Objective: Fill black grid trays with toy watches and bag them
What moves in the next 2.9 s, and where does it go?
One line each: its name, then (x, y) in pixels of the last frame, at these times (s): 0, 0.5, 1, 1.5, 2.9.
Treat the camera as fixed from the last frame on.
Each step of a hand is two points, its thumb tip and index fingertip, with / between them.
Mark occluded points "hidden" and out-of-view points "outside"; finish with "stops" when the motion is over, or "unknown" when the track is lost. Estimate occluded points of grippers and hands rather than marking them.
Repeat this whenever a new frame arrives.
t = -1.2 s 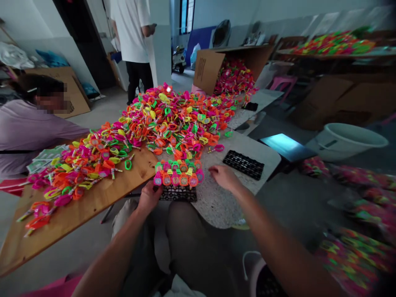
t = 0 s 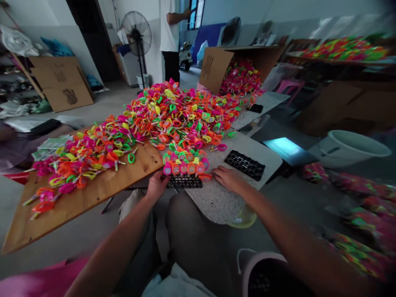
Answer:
black grid tray with toy watches: (184, 178) (195, 176) (199, 175) (198, 179) (182, 181)
orange toy watch: (205, 177) (220, 176) (194, 177) (184, 183) (171, 177)
left hand: (168, 177)/(167, 175) (180, 179)/(181, 175) (185, 180)/(186, 175) (181, 182)/(184, 178) (165, 183)/(168, 179)
right hand: (214, 176)/(211, 173) (210, 187)/(210, 184) (189, 187)/(190, 185) (189, 193)/(186, 194) (208, 162)/(202, 160)

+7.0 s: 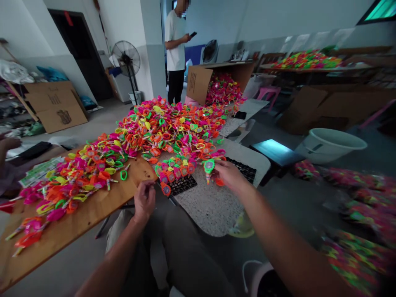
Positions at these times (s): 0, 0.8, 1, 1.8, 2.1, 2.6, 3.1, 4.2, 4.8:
green toy watch: (209, 167) (185, 214) (180, 206) (183, 181) (188, 177) (175, 182) (175, 182) (170, 179) (170, 179)
orange toy watch: hidden hidden hidden hidden hidden (218, 182) (218, 182) (210, 172) (212, 170)
left hand: (156, 186)/(157, 183) (185, 212)/(180, 217) (181, 207)/(177, 212) (171, 193)/(172, 184) (169, 194)/(170, 186) (169, 195)/(170, 189) (170, 191)/(165, 185) (171, 192)/(165, 185) (170, 190)/(169, 190)
right hand: (208, 165)/(206, 168) (188, 211)/(180, 207) (185, 219)/(180, 214) (179, 190)/(174, 188) (179, 187)/(179, 186) (172, 188)/(173, 187) (172, 189)/(174, 189) (210, 176)/(213, 179) (205, 178)/(209, 181)

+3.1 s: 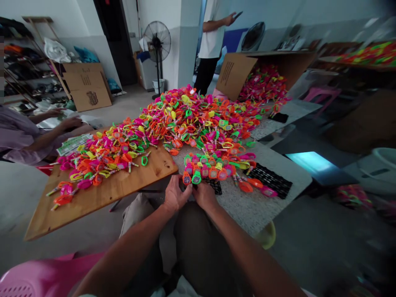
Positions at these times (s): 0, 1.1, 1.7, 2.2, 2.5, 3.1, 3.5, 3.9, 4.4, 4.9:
orange toy watch: (246, 187) (236, 174) (244, 174) (209, 179) (202, 179) stops
orange toy watch: hidden hidden hidden (230, 177) (230, 177) (230, 177) (230, 177) (229, 177) (230, 178) (218, 177)
left hand: (189, 185)/(185, 179) (189, 186)/(184, 179) (188, 185)/(186, 184) (188, 186)/(188, 185) (188, 186)/(188, 185) (189, 187)/(191, 186) (188, 186)/(187, 185) (187, 186)/(187, 185) (189, 185)/(186, 172) (199, 180)/(199, 170)
right hand: (190, 184)/(191, 184) (234, 179)/(237, 183) (231, 181)/(235, 184) (196, 186)/(196, 186) (195, 186)/(195, 185) (196, 189)/(191, 182) (244, 185)/(240, 183) (232, 188)/(234, 190) (218, 186)/(218, 185) (205, 183)/(206, 187)

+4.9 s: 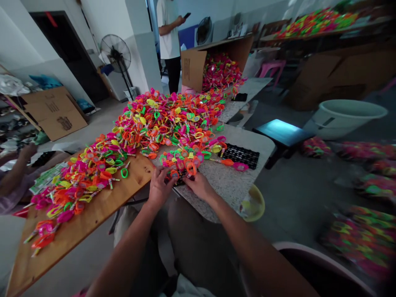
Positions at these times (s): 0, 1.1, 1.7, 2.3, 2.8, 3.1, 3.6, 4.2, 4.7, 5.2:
orange toy watch: (191, 169) (179, 174) (173, 173) (173, 173) (173, 173) (173, 173) hidden hidden hidden hidden
green toy watch: hidden (207, 155) (208, 153) (207, 178) (198, 178) (202, 173) (181, 174) (181, 170) (181, 176) (176, 173)
left hand: (175, 177)/(173, 167) (175, 180)/(172, 173) (173, 180)/(171, 171) (168, 179)/(165, 169) (171, 179)/(167, 168) stops
right hand: (184, 178)/(185, 182) (178, 180)/(177, 181) (210, 156)/(210, 152) (211, 184)/(214, 187) (209, 176)/(207, 174) (204, 181)/(204, 182) (180, 180)/(180, 183) (178, 177)/(179, 182) (178, 181)/(179, 185) (176, 180)/(174, 180)

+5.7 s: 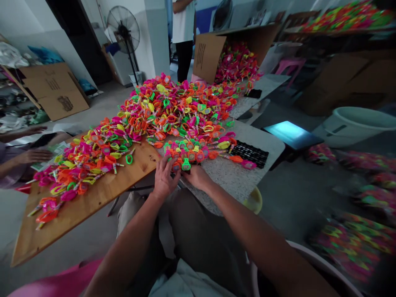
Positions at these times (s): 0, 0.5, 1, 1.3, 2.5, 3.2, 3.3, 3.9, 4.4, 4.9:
orange toy watch: (213, 154) (213, 154) (214, 153) (212, 158) (195, 164) (188, 164) (189, 162) stops
left hand: (178, 171)/(177, 159) (177, 170)/(176, 159) (178, 170)/(176, 157) (184, 170)/(186, 157) (185, 169)/(184, 158) (185, 170)/(185, 158) (185, 170)/(186, 157) (186, 168)/(187, 157) (191, 169)/(194, 158) (189, 167)/(189, 159)
right hand: (182, 173)/(180, 172) (201, 168)/(197, 167) (223, 155)/(221, 154) (205, 164)/(205, 169) (186, 167)/(184, 169) (184, 171)/(181, 168) (183, 171)/(181, 167) (186, 169)/(185, 169) stops

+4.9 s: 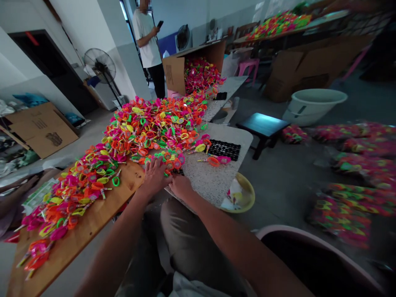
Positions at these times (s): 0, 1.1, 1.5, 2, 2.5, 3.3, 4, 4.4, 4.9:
black grid tray with toy watches: (169, 172) (170, 176) (170, 176) (170, 176) (169, 178) (167, 179) stops
orange toy watch: (213, 162) (213, 162) (212, 162) (197, 172) (178, 170) (172, 177) (172, 177) (172, 177) hidden
yellow toy watch: (200, 148) (200, 148) (200, 148) (200, 148) (200, 148) (200, 148) (200, 164) (184, 168) (177, 170)
left hand: (170, 177)/(168, 169) (166, 178)/(163, 168) (160, 178)/(156, 169) (155, 188)/(144, 177) (159, 187)/(154, 181) (155, 187)/(155, 185) (155, 190)/(155, 185) (135, 190)/(135, 185) (174, 178)/(173, 169)
right hand: (170, 180)/(170, 179) (194, 164)/(193, 162) (202, 169)/(204, 167) (206, 181)/(207, 182) (175, 181)/(176, 183) (189, 166)/(186, 166) (198, 172)/(199, 169) (181, 179)/(180, 178) (176, 179)/(174, 178)

